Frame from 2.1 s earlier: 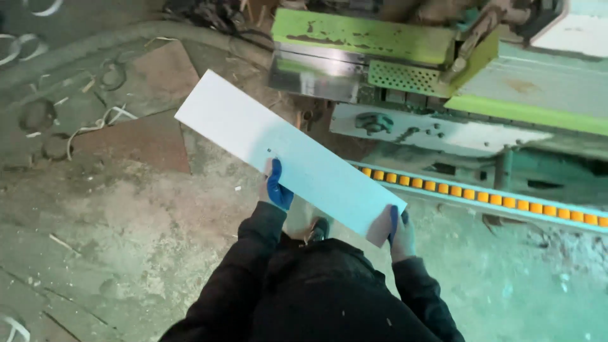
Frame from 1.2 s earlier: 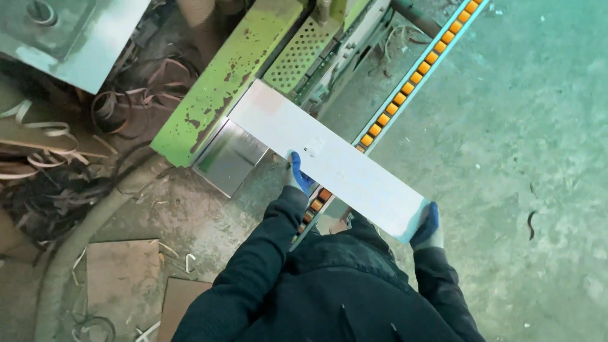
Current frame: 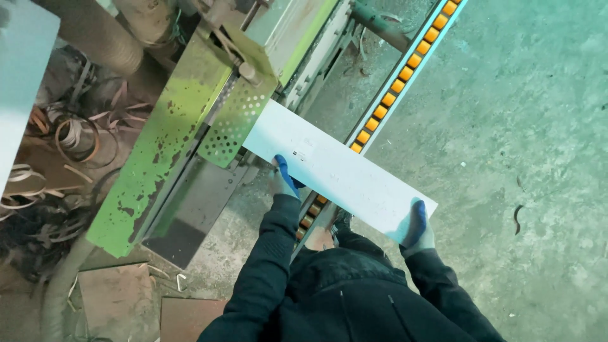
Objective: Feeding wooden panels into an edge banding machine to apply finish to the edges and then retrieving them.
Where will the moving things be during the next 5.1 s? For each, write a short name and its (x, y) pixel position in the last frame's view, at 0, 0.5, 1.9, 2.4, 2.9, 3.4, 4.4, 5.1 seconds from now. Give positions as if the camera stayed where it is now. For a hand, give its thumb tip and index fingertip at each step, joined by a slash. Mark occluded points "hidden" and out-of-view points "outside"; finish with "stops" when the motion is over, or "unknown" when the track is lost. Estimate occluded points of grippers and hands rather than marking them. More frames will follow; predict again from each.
long white wooden panel: (331, 163) (361, 129) outside stops
left hand: (282, 147)/(286, 155) (308, 105)/(308, 113) (407, 73)/(391, 47) (448, 14)/outside outside outside outside outside
right hand: (419, 192)/(410, 197) (453, 153)/(439, 160) (512, 84)/(492, 91) (570, 12)/(541, 22) outside/(561, 6) outside outside outside

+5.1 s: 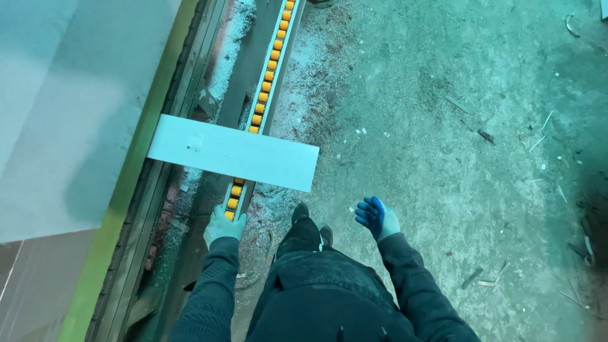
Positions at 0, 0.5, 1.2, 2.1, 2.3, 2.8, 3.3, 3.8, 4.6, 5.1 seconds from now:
left hand: (245, 215)/(224, 209) (258, 156)/(238, 152) (275, 102)/(254, 97) (298, 30)/(276, 29) (302, 14)/(281, 15) outside outside outside outside outside
right hand: (373, 196)/(364, 198) (376, 150)/(367, 155) (360, 87)/(352, 94) outside/(402, 7) outside outside outside outside outside outside

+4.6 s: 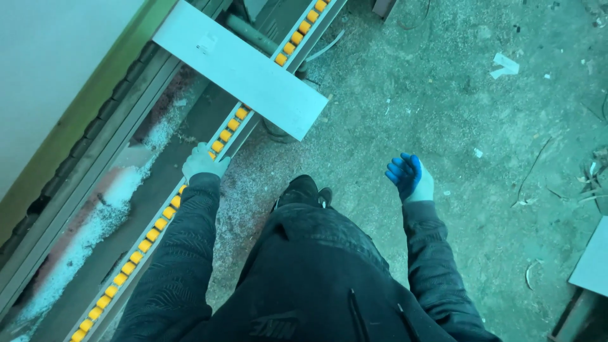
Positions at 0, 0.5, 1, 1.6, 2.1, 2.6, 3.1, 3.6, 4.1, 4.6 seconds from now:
long white wooden panel: (237, 67) (237, 67) (237, 67) outside outside (375, 61) (378, 220) (342, 338) outside outside
left hand: (227, 156)/(205, 148) (267, 99)/(246, 91) (299, 63)/(280, 55) outside (427, 3)/(412, 19) (374, 148)/(362, 163) (439, 296)/(440, 313) outside outside outside
right hand: (412, 156)/(401, 154) (428, 122)/(417, 123) (426, 10)/(420, 15) outside outside (372, 2)/(370, 8) (341, 163)/(334, 164) (237, 265)/(231, 255) outside outside

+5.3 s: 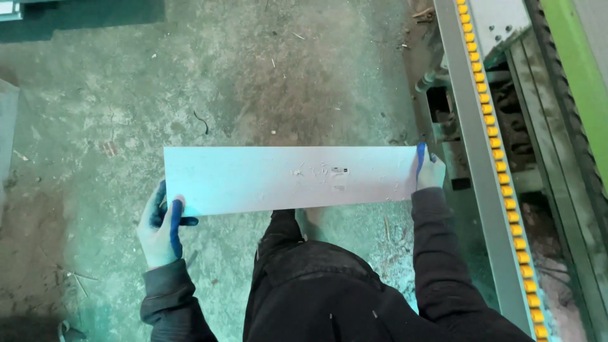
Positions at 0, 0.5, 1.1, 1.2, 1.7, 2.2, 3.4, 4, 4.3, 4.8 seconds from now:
long white wooden panel: (299, 178) (326, 32) outside outside outside outside outside outside outside outside
left hand: (177, 197)/(163, 183) outside outside outside outside outside outside outside outside outside
right hand: (418, 145)/(418, 155) (430, 61)/(426, 80) outside/(478, 14) outside/(480, 9) (395, 8)/(388, 14) outside outside outside outside outside

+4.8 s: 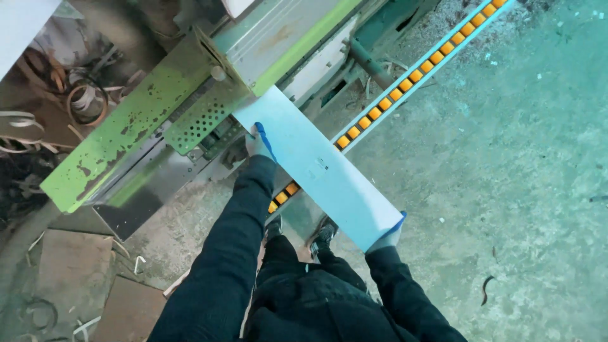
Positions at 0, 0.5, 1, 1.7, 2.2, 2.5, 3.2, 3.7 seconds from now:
long white wooden panel: (310, 161) (372, 47) stops
left hand: (252, 127)/(250, 122) (311, 182)/(287, 167) (316, 177)/(295, 163) (392, 111)/(375, 91) (431, 68)/(414, 50) (454, 45)/(437, 29) (505, 2)/outside outside
right hand: (393, 195)/(368, 186) (447, 232)/(423, 219) (454, 220)/(430, 210) (503, 147)/(478, 144) (540, 112)/(517, 109) (579, 62)/(553, 63) outside/(604, 14) outside

